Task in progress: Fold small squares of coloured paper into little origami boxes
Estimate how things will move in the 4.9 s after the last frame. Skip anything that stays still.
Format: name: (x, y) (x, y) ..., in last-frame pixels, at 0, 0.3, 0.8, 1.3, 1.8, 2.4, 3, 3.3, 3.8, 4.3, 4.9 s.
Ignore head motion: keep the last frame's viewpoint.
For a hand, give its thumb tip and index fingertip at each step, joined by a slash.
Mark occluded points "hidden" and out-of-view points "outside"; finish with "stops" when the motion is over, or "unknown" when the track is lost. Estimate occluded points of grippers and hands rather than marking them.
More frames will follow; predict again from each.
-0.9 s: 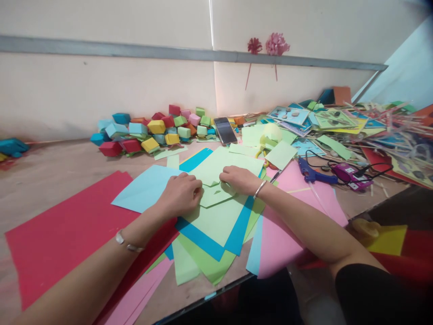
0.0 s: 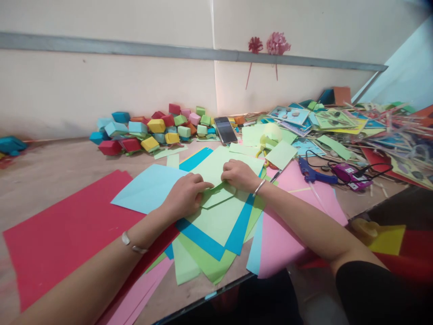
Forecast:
light green origami paper: (217, 194) (217, 196) (216, 197) (213, 199) (218, 196) (217, 192) (209, 183) (209, 179) (208, 178) (210, 178) (211, 181)
left hand: (199, 190)/(212, 188) (203, 192)/(211, 192) (204, 194)/(207, 195) (186, 204)/(189, 214) (210, 197)/(204, 204) (206, 193)/(208, 193) (194, 181)/(201, 181) (204, 178)/(203, 186) (205, 184)/(201, 181) (199, 185)/(195, 183) (203, 187)/(204, 184)
right hand: (225, 177)/(224, 182) (223, 182)/(226, 185) (227, 185)/(228, 188) (229, 185)/(228, 189) (229, 183)/(229, 187) (226, 189)/(221, 183) (220, 179)/(220, 182) (213, 180)/(217, 178) (215, 181)/(216, 182) (227, 182)/(230, 186) (223, 182)/(219, 178)

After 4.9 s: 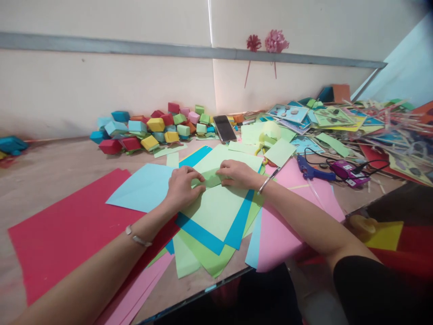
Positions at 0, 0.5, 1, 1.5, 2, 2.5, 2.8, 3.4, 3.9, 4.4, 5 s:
light green origami paper: (210, 179) (205, 156) (204, 172) (209, 176) (211, 179) (208, 182) (208, 185) (209, 188) (214, 179) (213, 182) (215, 187)
left hand: (202, 184)/(203, 182) (203, 168)/(194, 162) (212, 180)/(209, 172) (208, 177)/(207, 181) (212, 177)/(210, 185) (208, 175)/(206, 177) (207, 174)/(206, 177) (208, 180)/(208, 181) (207, 177)/(204, 174) (205, 179)/(206, 177) (208, 178)/(207, 173)
right hand: (223, 180)/(218, 175) (216, 172)/(214, 174) (207, 175)/(213, 170) (216, 175)/(218, 177) (210, 178)/(226, 179) (216, 175)/(214, 177) (214, 179)/(212, 182) (215, 179)/(212, 175) (221, 170)/(220, 170) (214, 176)/(212, 175) (212, 175)/(214, 175)

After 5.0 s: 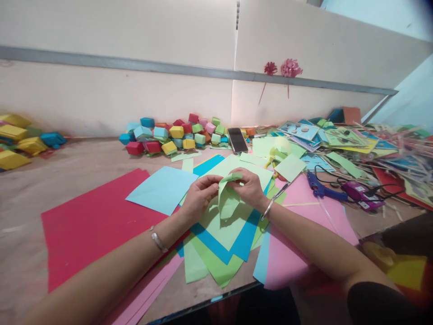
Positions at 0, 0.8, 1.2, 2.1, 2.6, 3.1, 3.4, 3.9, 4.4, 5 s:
left hand: (223, 185)/(221, 180) (217, 183)/(216, 182) (221, 189)/(218, 189) (218, 189)/(219, 184) (222, 190)/(224, 191) (220, 185)/(221, 179) (228, 187)/(229, 183) (227, 186)/(228, 187) (227, 186)/(225, 186) (223, 188)/(221, 189)

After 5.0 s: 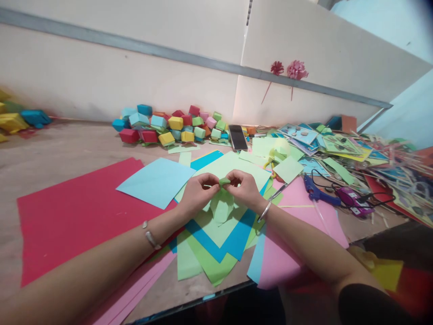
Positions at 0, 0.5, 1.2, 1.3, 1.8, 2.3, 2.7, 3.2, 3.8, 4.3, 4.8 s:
light green origami paper: (223, 198) (220, 205) (221, 206) (222, 206) (221, 204) (221, 203) (221, 206) (216, 209) (219, 208) (216, 201) (225, 209)
left hand: (222, 185)/(219, 186) (213, 192)/(219, 190) (219, 186)/(223, 187) (222, 186)/(224, 188) (218, 187)/(220, 190) (215, 186)/(219, 190) (221, 189)/(223, 191) (220, 189)/(221, 184) (216, 192)/(219, 193) (220, 173)/(228, 181) (222, 184)/(232, 192)
right hand: (222, 184)/(226, 185) (228, 190)/(227, 188) (230, 188)/(224, 190) (231, 187)/(224, 190) (229, 184)/(224, 187) (228, 189)/(222, 192) (227, 189)/(223, 193) (225, 190)/(220, 194) (226, 190)/(223, 194) (223, 184)/(224, 192) (225, 189)/(228, 195)

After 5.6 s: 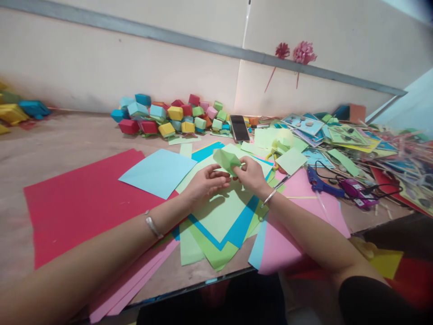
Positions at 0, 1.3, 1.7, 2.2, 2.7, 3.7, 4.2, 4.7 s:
light green origami paper: (227, 162) (218, 172) (218, 170) (219, 171) (225, 173) (229, 172) (228, 171) (231, 166)
left hand: (229, 176)/(225, 170) (216, 173)/(216, 171) (216, 177)/(216, 178) (219, 177)/(221, 176) (216, 177)/(223, 175) (226, 176)/(221, 174) (225, 180)/(224, 173) (226, 176)/(221, 171)
right hand: (232, 168)/(236, 168) (229, 177)/(223, 176) (225, 176)/(221, 179) (225, 180)/(223, 181) (225, 182)/(226, 179) (232, 173)/(228, 175) (231, 174)/(232, 177) (230, 171)/(236, 175)

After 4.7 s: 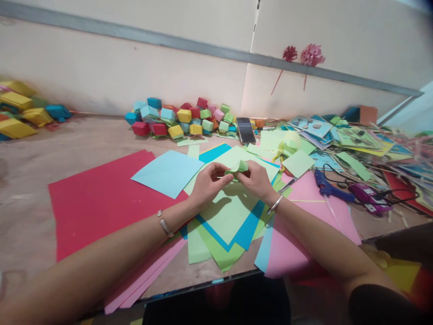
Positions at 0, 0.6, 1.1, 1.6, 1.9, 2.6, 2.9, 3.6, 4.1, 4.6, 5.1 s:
light green origami paper: (237, 168) (236, 172) (235, 176) (235, 178) (234, 181) (229, 175) (231, 176) (235, 183) (236, 183) (231, 172) (230, 172)
left hand: (233, 177)/(228, 172) (232, 179)/(230, 175) (233, 169)/(231, 171) (232, 170)/(228, 176) (231, 168)/(227, 175) (228, 167)/(224, 171) (229, 167)/(224, 172) (236, 174)/(234, 180) (239, 176)/(240, 185) (228, 164)/(234, 172) (225, 164)/(232, 170)
right hand: (236, 172)/(242, 177) (238, 176)/(237, 175) (233, 173)/(232, 176) (233, 174)/(231, 175) (232, 174)/(230, 174) (241, 174)/(231, 174) (238, 173)/(231, 172) (241, 175)/(237, 182) (242, 178)/(242, 185) (236, 169)/(230, 164) (231, 175)/(234, 180)

